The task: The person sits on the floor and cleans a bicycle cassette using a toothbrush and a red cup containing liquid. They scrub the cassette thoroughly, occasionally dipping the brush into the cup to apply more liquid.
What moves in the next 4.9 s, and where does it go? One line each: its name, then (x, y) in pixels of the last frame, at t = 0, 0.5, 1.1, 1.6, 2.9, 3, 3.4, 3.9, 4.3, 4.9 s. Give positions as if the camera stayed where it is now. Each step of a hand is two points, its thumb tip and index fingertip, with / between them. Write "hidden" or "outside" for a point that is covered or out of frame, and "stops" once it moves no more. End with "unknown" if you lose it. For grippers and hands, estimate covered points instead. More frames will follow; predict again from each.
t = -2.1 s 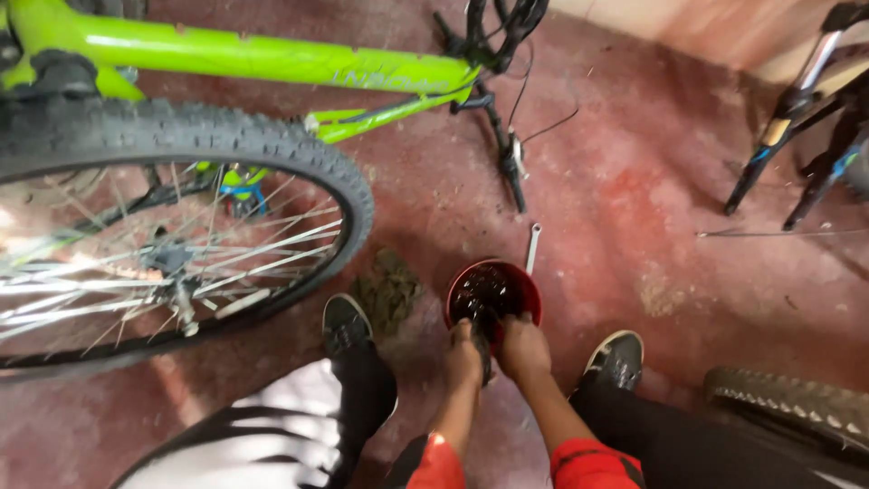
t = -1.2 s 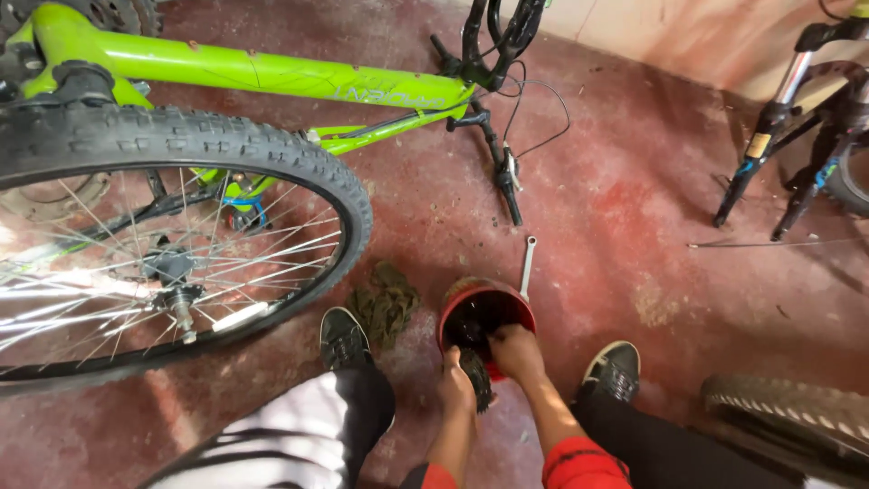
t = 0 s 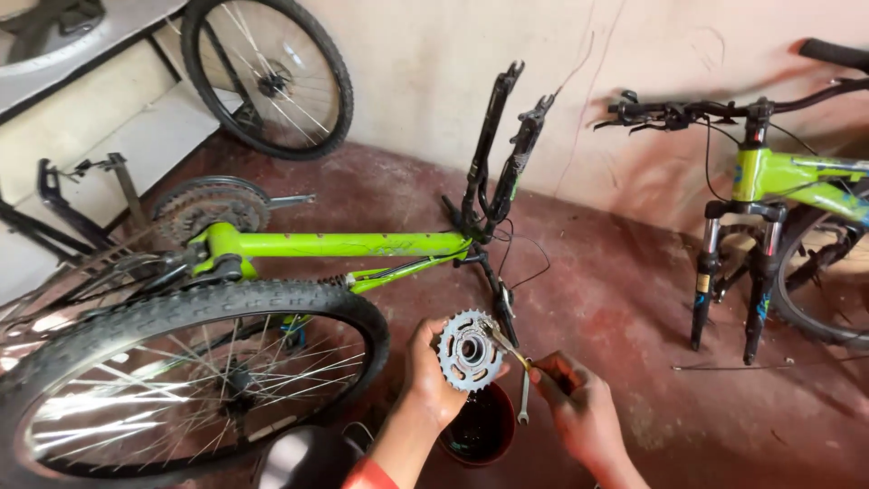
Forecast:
metal bicycle cassette: (470, 349) (459, 347) (449, 339) (459, 341) (461, 361) (458, 359) (463, 359) (472, 340) (442, 333) (454, 339)
yellow toothbrush: (527, 363) (515, 357) (509, 359) (508, 363) (508, 389) (507, 389) (511, 393) (514, 348) (485, 374) (496, 373)
left hand: (440, 322)/(475, 316) (437, 313)/(457, 313) (413, 305)/(441, 304) (435, 319)/(447, 306) (436, 331)/(456, 317) (432, 330)/(454, 313) (437, 328)/(460, 315) (439, 324)/(465, 314) (411, 307)/(428, 299) (430, 326)/(438, 311)
right hand: (536, 378)/(533, 382) (515, 367)/(517, 363) (515, 371)/(515, 368) (512, 375)/(508, 371) (511, 398)/(511, 401) (510, 403)/(512, 409) (522, 411)/(522, 412) (522, 360)/(522, 364) (495, 394)/(498, 396) (504, 394)/(507, 389)

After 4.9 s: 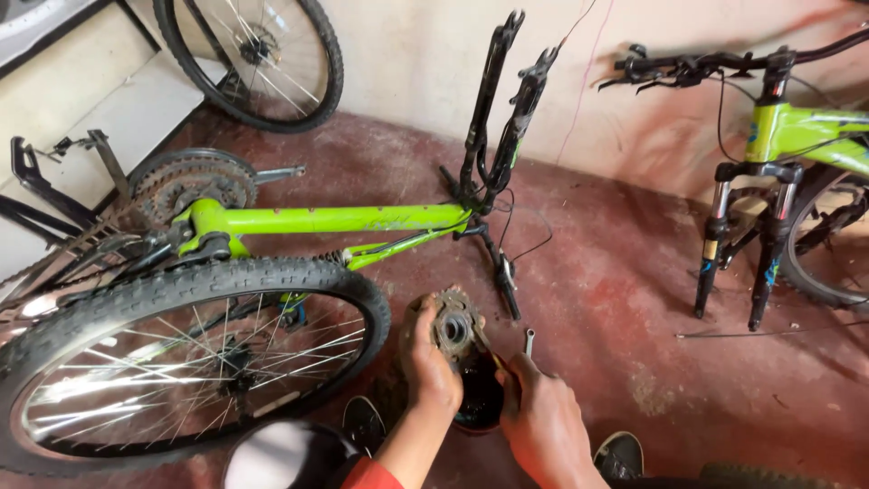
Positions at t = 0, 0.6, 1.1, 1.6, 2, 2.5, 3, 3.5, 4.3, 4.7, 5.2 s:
metal bicycle cassette: (454, 327) (454, 325) (467, 323) (465, 330) (447, 326) (447, 326) (456, 330) (464, 324) (473, 328) stops
yellow toothbrush: (498, 361) (495, 360) (517, 339) (512, 335) (491, 353) (485, 366) (500, 360) (511, 337) (528, 350) (527, 347) (521, 351)
left hand: (428, 314)/(436, 299) (423, 306)/(435, 297) (429, 303)/(455, 293) (428, 295)/(459, 297) (416, 307)/(436, 300) (419, 306)/(433, 298) (427, 308)/(450, 303) (429, 304)/(454, 299) (447, 298)/(464, 288) (438, 295)/(458, 291) (442, 292)/(464, 288)
right hand: (506, 384)/(509, 378) (504, 384)/(509, 376) (522, 353)/(526, 353) (522, 350)/(510, 327) (506, 387)/(490, 353) (504, 403)/(488, 387) (512, 389)/(501, 371) (527, 374)/(511, 342) (508, 357)/(510, 348) (508, 356)/(515, 355) (510, 362)/(526, 357)

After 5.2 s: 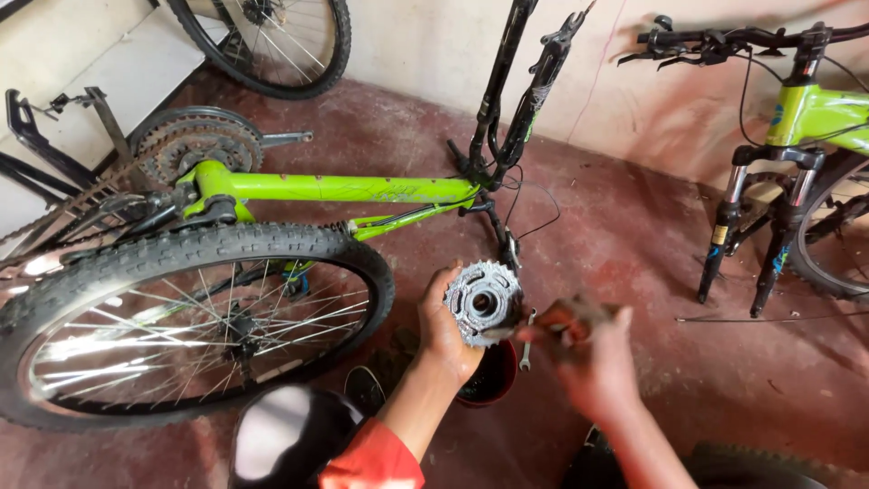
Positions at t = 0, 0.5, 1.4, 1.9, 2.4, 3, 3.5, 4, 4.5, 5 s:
metal bicycle cassette: (482, 303) (492, 305) (501, 310) (493, 310) (489, 311) (499, 313) (485, 310) (486, 311) (489, 310) (481, 309)
yellow toothbrush: (532, 330) (529, 334) (528, 339) (527, 339) (530, 330) (547, 325) (492, 348) (516, 334) (532, 322) (517, 330)
left hand: (453, 267)/(476, 264) (459, 273)/(484, 275) (470, 283)/(497, 286) (461, 275)/(492, 278) (470, 284)/(486, 279) (493, 287)/(501, 295) (489, 287)/(491, 297) (483, 284)/(492, 288) stops
right hand: (520, 341)/(537, 337) (502, 344)/(513, 348) (502, 333)/(510, 351) (515, 344)/(519, 347) (536, 341)/(533, 331) (544, 336)/(547, 318) (493, 371)/(510, 378) (525, 348)/(526, 346) (537, 336)/(543, 330) (518, 341)/(528, 329)

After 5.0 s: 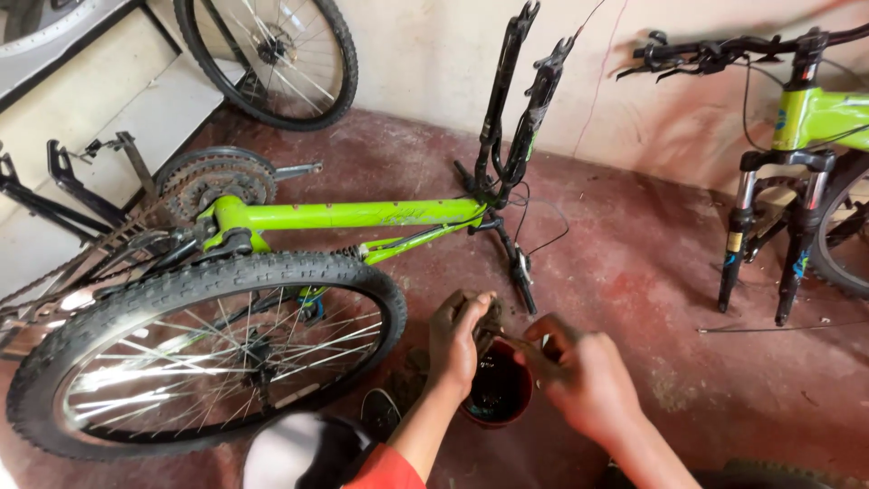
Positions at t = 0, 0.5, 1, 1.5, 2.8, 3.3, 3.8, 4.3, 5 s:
metal bicycle cassette: (485, 327) (486, 332) (488, 336) (484, 339) (468, 316) (483, 325) (486, 329) (489, 334) (481, 328)
yellow toothbrush: (521, 346) (519, 354) (506, 373) (498, 378) (529, 341) (533, 317) (517, 339) (529, 327) (525, 324)
left hand: (479, 303)/(491, 307) (480, 306)/(489, 312) (477, 310)/(490, 310) (471, 310)/(486, 312) (430, 286)/(446, 278) (453, 292)/(473, 289) (464, 294)/(481, 291) stops
right hand: (522, 357)/(532, 346) (524, 374)/(521, 374) (507, 402)/(519, 404) (502, 400)/(508, 405) (536, 352)/(536, 368) (534, 318)/(540, 333) (514, 338)/(526, 355) (527, 324)/(538, 344) (533, 325)/(563, 358)

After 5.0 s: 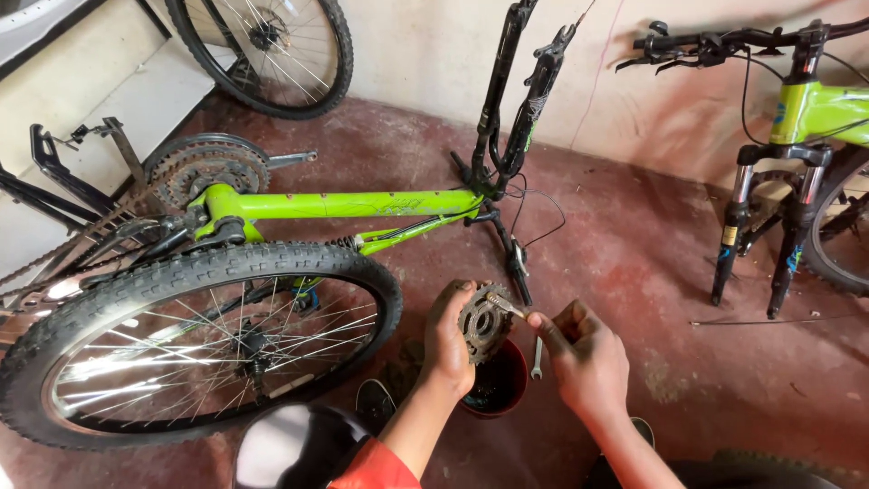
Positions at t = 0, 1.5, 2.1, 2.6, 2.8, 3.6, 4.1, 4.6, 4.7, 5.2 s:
metal bicycle cassette: (482, 322) (478, 320) (468, 307) (467, 308) (464, 308) (479, 319) (478, 317) (487, 320) (490, 319) (540, 315)
yellow toothbrush: (527, 318) (530, 320) (537, 321) (514, 342) (518, 338) (510, 336) (523, 323) (511, 332) (526, 321) (609, 285)
left hand: (466, 292)/(480, 288) (459, 286)/(473, 279) (432, 275)/(453, 271) (434, 278)/(473, 269) (426, 277)/(448, 270) (448, 285)/(473, 282) (445, 283)/(467, 282) (455, 287)/(484, 295) (467, 290)/(489, 292) (540, 337)/(538, 309)
right hand: (535, 320)/(565, 353) (536, 322)/(560, 355) (547, 326)/(573, 353) (518, 347)/(550, 365) (526, 340)/(552, 354) (516, 341)/(548, 352) (531, 334)/(552, 359) (506, 355)/(511, 328) (515, 344)/(513, 331) (586, 308)/(587, 314)

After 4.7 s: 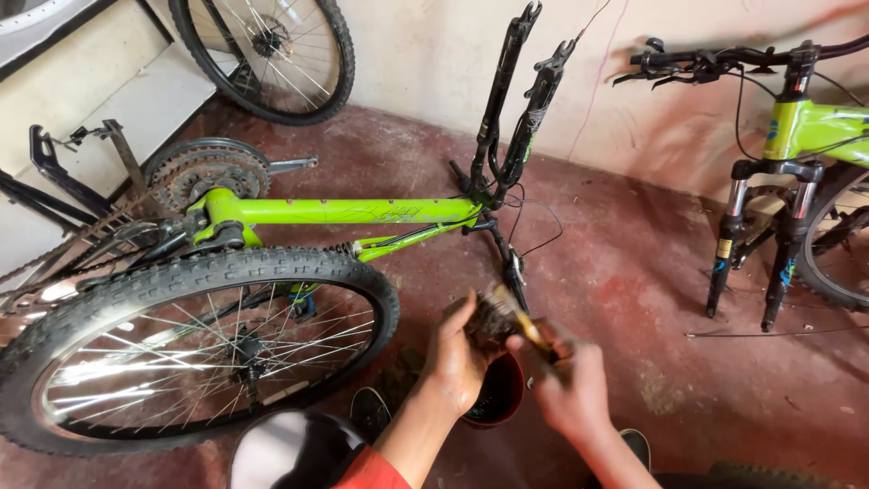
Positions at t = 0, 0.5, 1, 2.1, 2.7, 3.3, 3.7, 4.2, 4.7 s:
metal bicycle cassette: (492, 323) (541, 321) (504, 313) (513, 321) (509, 343) (490, 372) (490, 382) (482, 373) (495, 374)
yellow toothbrush: (527, 326) (610, 293) (586, 310) (557, 334) (540, 353) (556, 368) (545, 367) (574, 362) (528, 381)
left hand: (469, 294)/(490, 296) (542, 342)/(540, 314) (518, 333)/(510, 302) (510, 336)/(517, 313) (518, 361)/(519, 332) (507, 390)/(502, 357) (504, 403)/(492, 369) (491, 389)/(480, 362) (516, 391)/(497, 362)
right hand: (516, 349)/(513, 336) (586, 315)/(588, 321) (588, 309)/(582, 330) (555, 340)/(577, 339) (533, 351)/(567, 356) (549, 369)/(580, 373) (563, 357)/(529, 380) (594, 353)/(540, 373) (517, 378)/(546, 390)

